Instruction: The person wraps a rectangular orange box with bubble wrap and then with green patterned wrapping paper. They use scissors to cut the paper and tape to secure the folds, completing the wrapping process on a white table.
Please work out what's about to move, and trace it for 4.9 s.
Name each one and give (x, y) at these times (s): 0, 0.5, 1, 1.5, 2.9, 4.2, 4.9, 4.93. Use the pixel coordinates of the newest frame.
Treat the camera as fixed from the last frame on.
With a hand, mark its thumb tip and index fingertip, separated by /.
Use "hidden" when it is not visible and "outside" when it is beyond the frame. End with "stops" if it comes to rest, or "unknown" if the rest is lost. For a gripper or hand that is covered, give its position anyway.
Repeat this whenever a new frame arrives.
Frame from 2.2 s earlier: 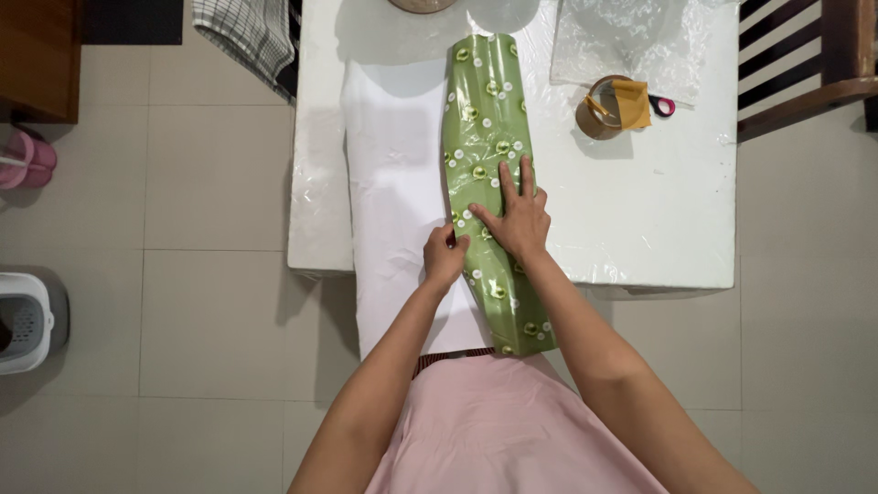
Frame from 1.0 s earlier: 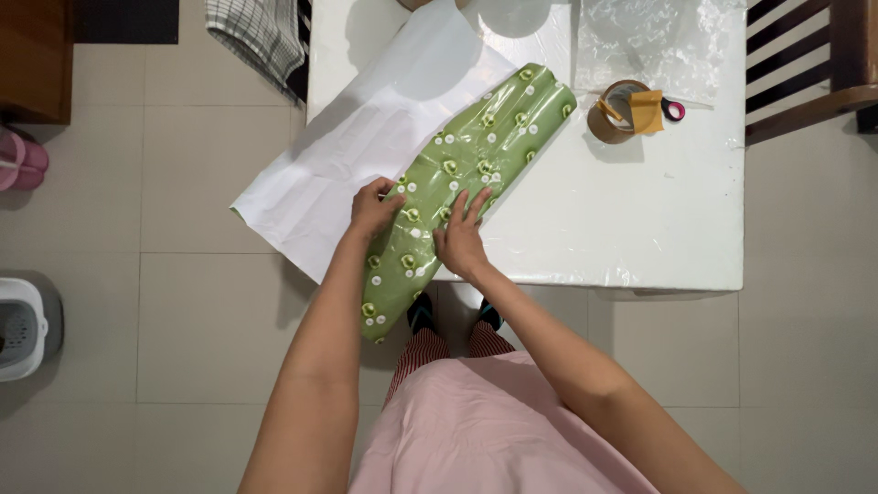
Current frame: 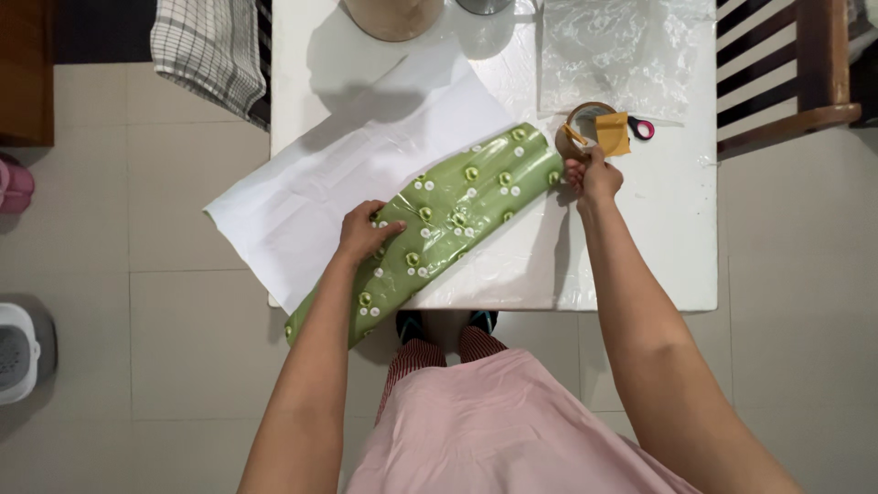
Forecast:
green patterned wrapping paper: (432, 222) (434, 242) (448, 256) (453, 258) (455, 260) (447, 264) (440, 238) (439, 238)
left hand: (403, 226)/(388, 209) (420, 241)/(408, 219) (443, 248)/(433, 225) (368, 268)/(363, 271) (420, 272)/(400, 262) (463, 297)/(441, 250) (439, 297)/(432, 232) (440, 297)/(432, 232)
right hand: (594, 147)/(581, 162) (609, 142)/(598, 154) (437, 225)/(440, 207) (449, 221)/(455, 216) (456, 220)/(463, 213) (444, 223)/(448, 218) (431, 123)/(420, 110) (431, 123)/(422, 112)

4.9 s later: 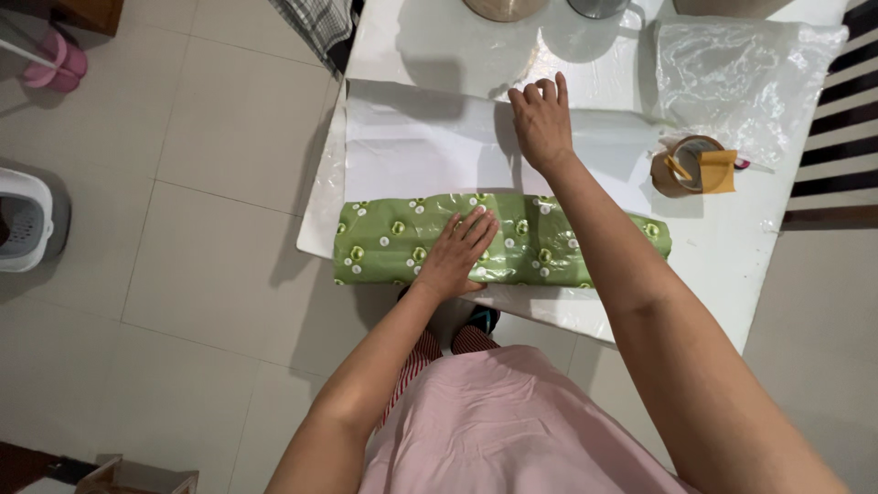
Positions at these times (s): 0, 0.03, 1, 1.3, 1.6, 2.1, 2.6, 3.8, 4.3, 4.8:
green patterned wrapping paper: (499, 231) (498, 230) (497, 234) (500, 239) (503, 238) (506, 231) (507, 234) (487, 232) stops
small piece of brown tape: hidden hidden (677, 227) (677, 227) (677, 227) (677, 227) (677, 227) (655, 216) (663, 227) (665, 240)
left hand: (482, 288)/(495, 222) (483, 288)/(495, 222) (484, 285)/(484, 242) (490, 272)/(485, 241) (494, 251)/(485, 221) (482, 293)/(480, 272) (505, 305)/(534, 224) (546, 267)/(540, 215) (535, 258)/(538, 209) (533, 259)/(537, 209)
right hand: (522, 113)/(516, 96) (523, 113)/(517, 99) (522, 255)/(514, 233) (518, 282)/(515, 263) (519, 281)/(515, 265) (518, 276)/(516, 259) (506, 292)/(513, 257) (647, 215)/(649, 211) (662, 221)/(670, 210) (659, 245)/(662, 241)

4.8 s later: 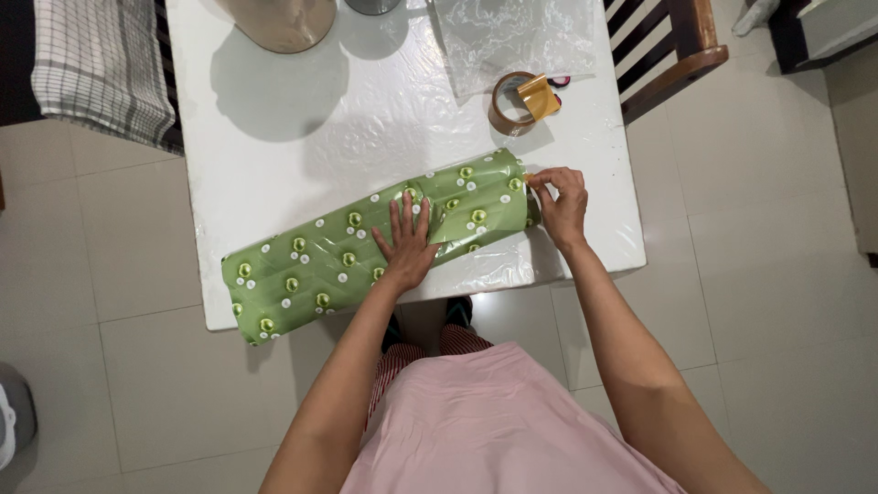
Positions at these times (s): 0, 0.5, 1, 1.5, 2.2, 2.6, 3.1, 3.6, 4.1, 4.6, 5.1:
green patterned wrapping paper: (383, 243) (384, 242) (384, 240) (384, 239) (378, 243) (383, 242) (392, 236) (398, 236) (405, 231) stops
small piece of brown tape: (530, 180) (540, 197) (537, 141) (519, 118) (504, 124) stops
left hand: (440, 246)/(423, 201) (441, 246)/(423, 201) (445, 248)/(425, 201) (449, 252)/(427, 200) (455, 258)/(424, 203) (444, 269)/(416, 205) (386, 288)/(387, 258) (376, 296)/(379, 270) (372, 294)/(374, 273) (369, 288)/(373, 272) (374, 284)/(376, 272)
right hand: (536, 185)/(535, 182) (548, 199)/(549, 197) (545, 138)/(550, 123) (519, 121)/(523, 111) (511, 150)/(522, 141) (440, 264)/(425, 239) (450, 257)/(436, 237) (466, 258)/(444, 235) (487, 256)/(464, 231) (486, 248)/(465, 228) (486, 245)/(469, 226)

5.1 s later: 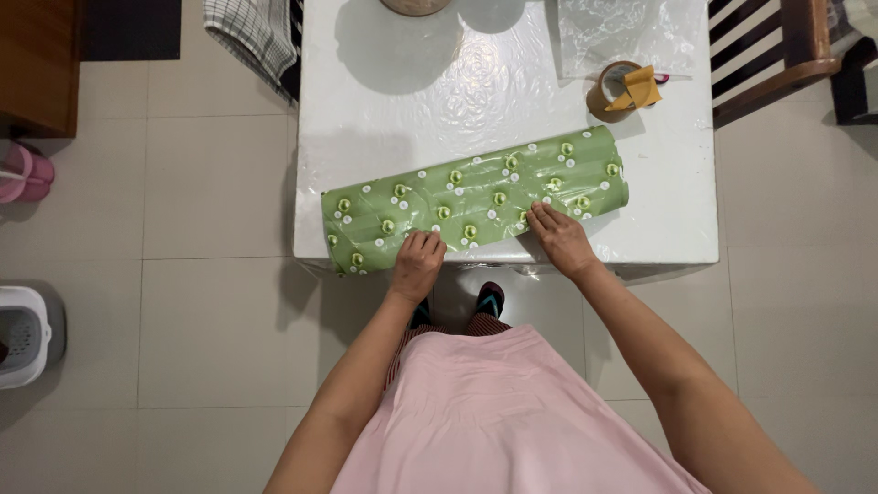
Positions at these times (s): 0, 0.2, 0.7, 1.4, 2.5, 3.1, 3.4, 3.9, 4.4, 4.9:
left hand: (437, 250)/(441, 238) (440, 247)/(446, 225) (441, 249)/(444, 230) (436, 248)/(440, 237) (440, 220)/(444, 221) (443, 227)/(448, 219) (443, 234)/(446, 216) (442, 236)/(445, 213) (444, 213)/(442, 201) (466, 249)/(467, 223)
right hand: (547, 232)/(532, 210) (545, 231)/(532, 210) (542, 231)/(531, 209) (540, 232)/(526, 211) (484, 266)/(480, 234) (467, 256)/(477, 232) (481, 247)/(478, 238) (476, 247)/(484, 247) (473, 250)/(476, 228) (476, 252)/(471, 214)

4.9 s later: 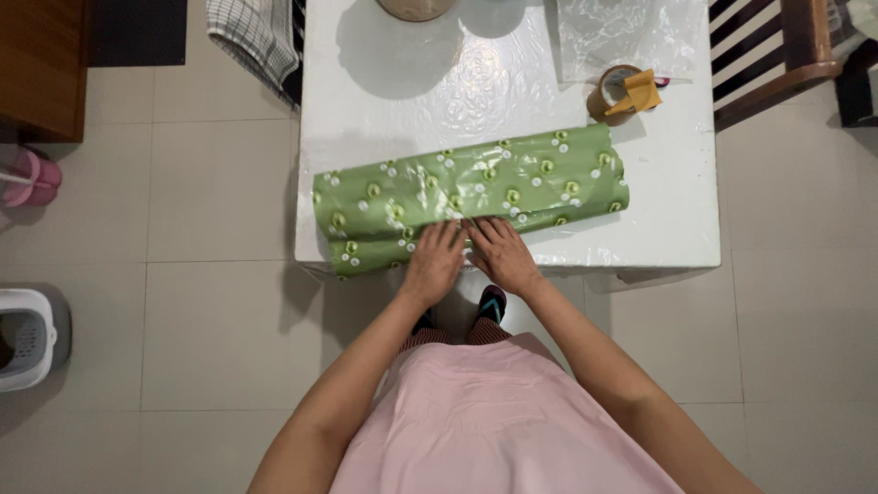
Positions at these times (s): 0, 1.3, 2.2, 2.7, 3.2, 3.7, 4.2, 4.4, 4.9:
green patterned wrapping paper: (471, 195) (455, 203) (465, 205) (467, 207) (466, 216) stops
left hand: (462, 255)/(462, 229) (440, 233)/(430, 219) (456, 257)/(443, 179) (462, 240)/(445, 183) (412, 204)/(409, 204) (422, 206)/(426, 205) (430, 206)/(422, 206) stops
right hand: (472, 259)/(467, 221) (470, 268)/(450, 233) (481, 181)/(476, 156) (477, 198)/(478, 175) (479, 187)/(481, 183) (479, 183)/(487, 186) (506, 186)/(533, 179) (514, 188)/(527, 182) (518, 181)/(519, 181)

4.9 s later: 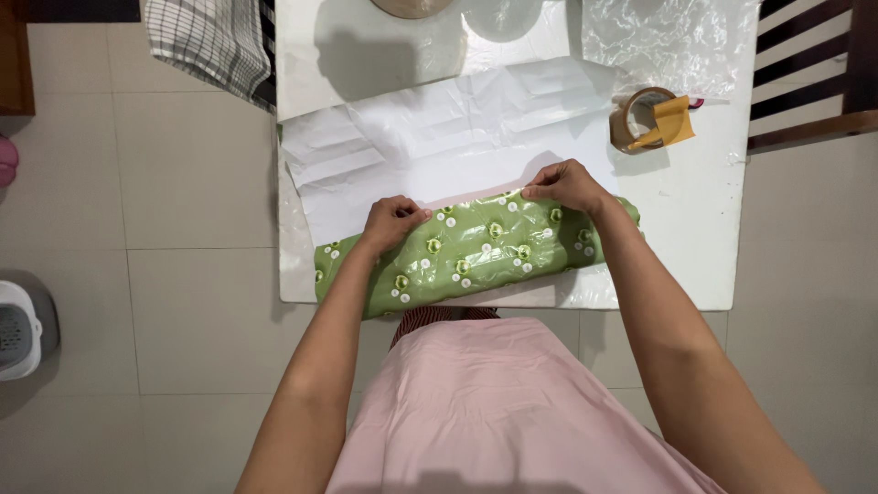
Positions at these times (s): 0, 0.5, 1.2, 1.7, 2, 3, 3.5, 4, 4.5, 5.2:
left hand: (429, 214)/(420, 217) (430, 212)/(420, 218) (429, 207)/(425, 210) (455, 218)/(454, 206) (495, 295)/(484, 206) (489, 291)/(469, 193) (489, 289)/(471, 193) (490, 286)/(469, 196) (492, 286)/(468, 197) (486, 264)/(489, 187)
right hand: (527, 192)/(528, 192) (528, 189)/(531, 190) (526, 183)/(532, 187) (526, 182)/(535, 187) (527, 181)/(535, 186) (493, 204)/(498, 188) (484, 208)/(492, 193) (493, 200)/(498, 194) (503, 192)/(510, 192) (501, 195)/(507, 193)

